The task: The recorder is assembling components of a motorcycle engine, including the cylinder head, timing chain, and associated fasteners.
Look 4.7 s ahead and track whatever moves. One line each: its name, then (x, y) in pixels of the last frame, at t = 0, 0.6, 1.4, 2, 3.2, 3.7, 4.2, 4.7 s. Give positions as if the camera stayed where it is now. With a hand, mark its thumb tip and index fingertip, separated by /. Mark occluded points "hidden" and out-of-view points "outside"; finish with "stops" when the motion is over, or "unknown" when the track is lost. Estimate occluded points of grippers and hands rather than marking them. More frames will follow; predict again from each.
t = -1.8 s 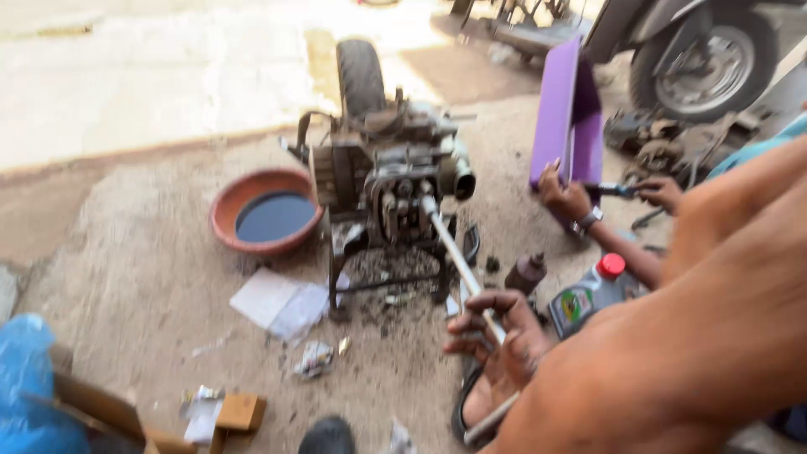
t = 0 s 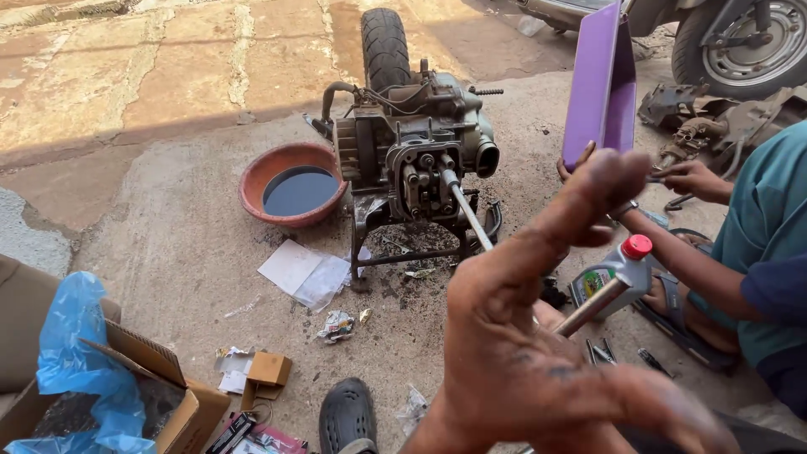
metal T-handle socket wrench: (507, 275) (507, 288) (498, 298) (502, 279) (491, 273) (477, 308) (435, 357) (424, 329)
left hand: (643, 358)/(585, 167) (471, 232)/(473, 214) (459, 233)/(466, 216) (672, 379)/(645, 329) (581, 355)/(576, 376) (633, 437)/(587, 377) (424, 298)/(419, 278) (416, 275)/(415, 259)
right hand: (555, 235)/(522, 218) (544, 311)/(490, 289) (512, 370)/(512, 308) (528, 356)/(526, 306) (457, 345)/(469, 337) (482, 369)/(493, 402) (436, 453)/outside (434, 433)/(428, 432)

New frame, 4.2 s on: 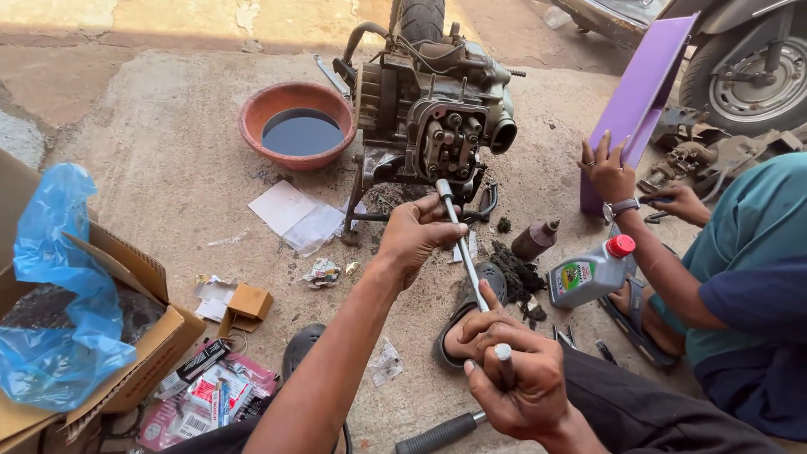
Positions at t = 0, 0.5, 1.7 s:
metal T-handle socket wrench: (474, 282) (467, 256) (433, 274)
left hand: (464, 231)/(460, 212) (459, 208)/(458, 194) (517, 356)/(520, 359)
right hand: (474, 359)/(505, 382) (475, 342)/(474, 339) (639, 178)/(628, 182)

